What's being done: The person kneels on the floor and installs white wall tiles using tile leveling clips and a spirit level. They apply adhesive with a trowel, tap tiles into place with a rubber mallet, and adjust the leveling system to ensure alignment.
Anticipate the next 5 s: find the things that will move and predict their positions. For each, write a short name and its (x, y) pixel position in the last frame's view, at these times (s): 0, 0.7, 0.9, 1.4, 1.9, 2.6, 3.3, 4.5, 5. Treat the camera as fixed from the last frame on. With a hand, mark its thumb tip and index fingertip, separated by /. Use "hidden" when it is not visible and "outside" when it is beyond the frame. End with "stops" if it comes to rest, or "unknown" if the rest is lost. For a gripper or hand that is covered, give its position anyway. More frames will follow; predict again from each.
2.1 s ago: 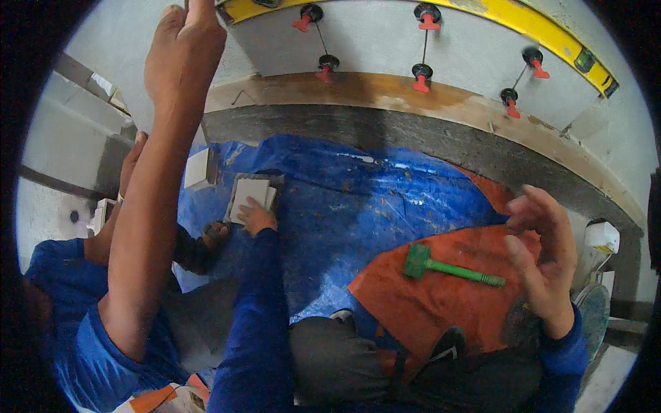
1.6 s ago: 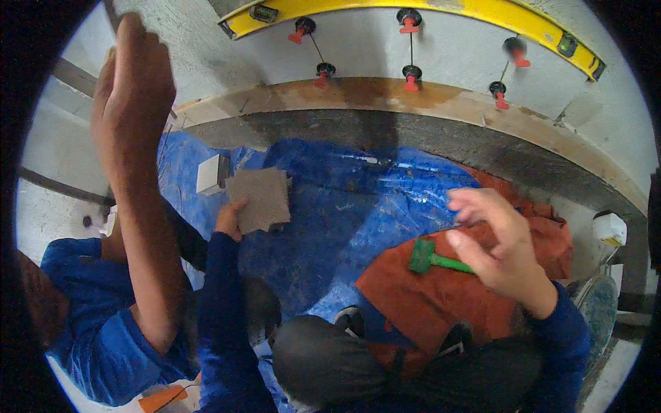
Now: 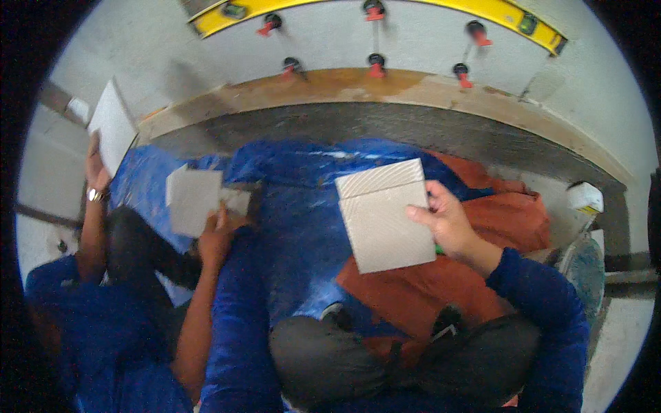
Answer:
square white tiles with ribbed backs: (386, 216) (406, 220) (409, 225) (406, 228) (405, 225) (400, 226) (395, 228) (381, 242) (382, 241)
left hand: (254, 215)/(237, 207) (360, 220)/(356, 188) (361, 224)/(357, 188) (356, 221)/(346, 182) (356, 217)/(346, 180) (360, 218)/(348, 180) (368, 215)/(369, 193) (379, 219)/(377, 191) (379, 220)/(376, 194)

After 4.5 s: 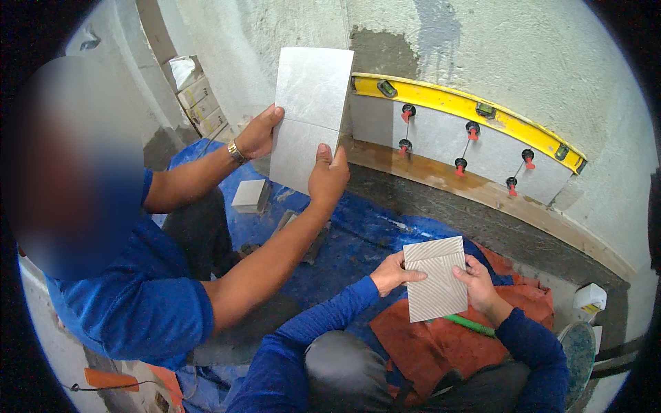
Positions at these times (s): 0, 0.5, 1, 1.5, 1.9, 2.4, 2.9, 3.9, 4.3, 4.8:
square white tiles with ribbed backs: (435, 279) (435, 279) (413, 270) (329, 239) (298, 202) (303, 220) (306, 230) stops
left hand: (425, 275)/(427, 257) (425, 277)/(426, 259) (386, 259)/(386, 245) (309, 234)/(299, 223) (282, 218)/(279, 208) (293, 232)/(296, 219) (306, 246)/(306, 227) (369, 209)/(363, 211) (378, 160)/(367, 134) (387, 161)/(381, 134)
right hand: (454, 270)/(452, 257) (453, 272)/(450, 262) (433, 201)/(460, 163) (595, 167)/(583, 145) (464, 199)/(483, 164) (468, 194)/(493, 162) (467, 192)/(491, 162) (568, 164)/(569, 145) (626, 183)/(630, 174) (638, 178)/(643, 167)

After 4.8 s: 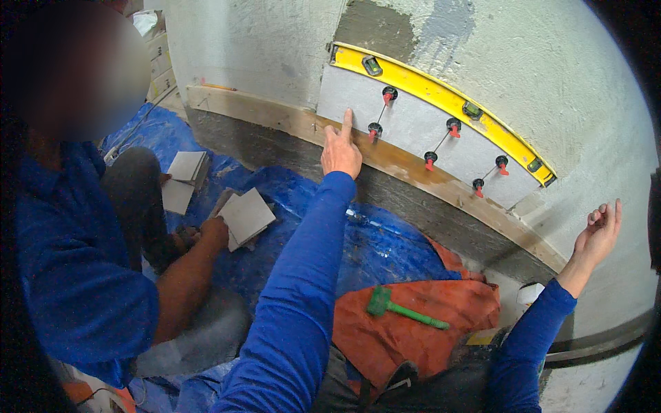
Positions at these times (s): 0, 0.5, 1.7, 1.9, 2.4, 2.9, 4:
left hand: (349, 143)/(347, 114) (335, 176)/(327, 178) (342, 202)/(338, 202) (342, 202)/(335, 203) (340, 195)/(331, 203) (322, 194)/(317, 198) (330, 202)/(320, 206)

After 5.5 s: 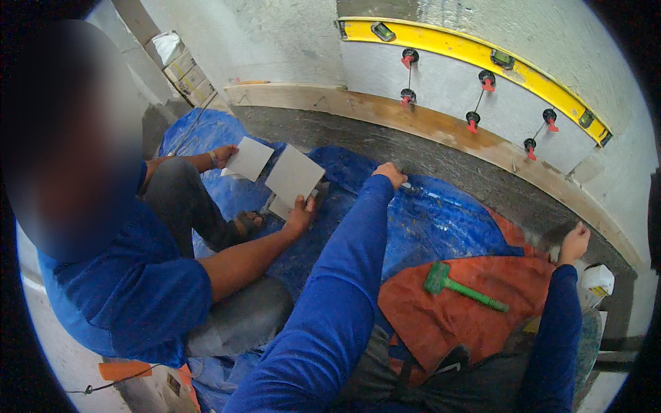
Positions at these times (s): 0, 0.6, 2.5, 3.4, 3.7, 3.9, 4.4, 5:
square white tiles with ribbed backs: (281, 208) hidden (338, 190) (348, 186) (351, 184) (332, 196) (293, 182) (302, 193)
left hand: (408, 176)/(395, 178) (360, 115)/(354, 106) (323, 176)/(343, 166) unknown

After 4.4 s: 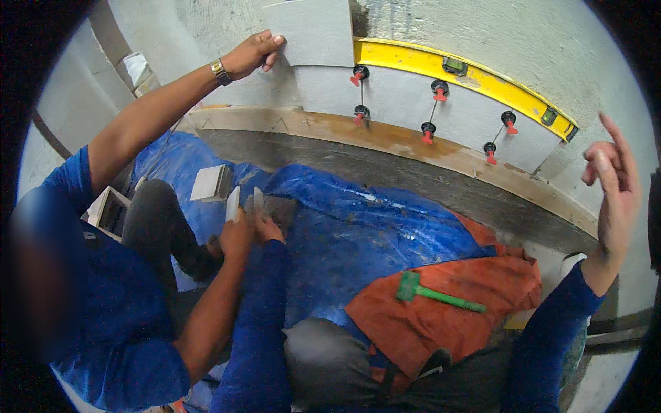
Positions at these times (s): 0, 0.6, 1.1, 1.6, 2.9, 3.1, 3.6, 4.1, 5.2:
square white tiles with ribbed backs: (259, 203) (269, 214) (274, 223) stops
left hand: (270, 213)/(268, 213) (285, 211)/(279, 212) (331, 194)/(320, 190) (363, 207)/(354, 204) (354, 209)/(346, 204) (357, 211)/(349, 208) (343, 200)/(336, 198) (330, 199)/(325, 199) (328, 201)/(322, 199)
right hand: (597, 154)/(597, 118) (626, 164)/(629, 136) unknown

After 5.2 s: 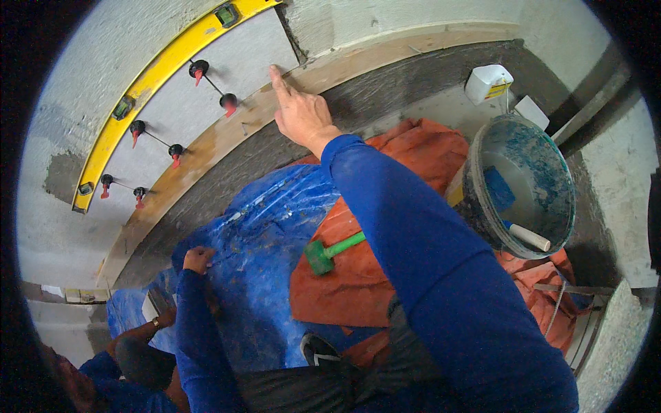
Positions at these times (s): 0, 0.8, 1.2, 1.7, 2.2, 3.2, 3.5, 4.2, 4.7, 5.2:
left hand: (213, 251)/(210, 253) (218, 249)/(215, 250) (219, 244)/(217, 245) (218, 247)/(216, 249) (224, 243)/(219, 245) (214, 227)/(212, 230) (161, 221)/(165, 225) (137, 214)/(130, 228) (138, 205)/(122, 223) (213, 155)/(198, 139)
right hand: (280, 113)/(268, 75) (303, 100)/(308, 88) (317, 93)/(324, 83) (305, 89)/(313, 78) (319, 84)/(329, 75) (314, 50)/(338, 38) (292, 64)/(320, 48) (288, 74)/(317, 52) (278, 83)/(316, 54) (264, 85)/(307, 55)

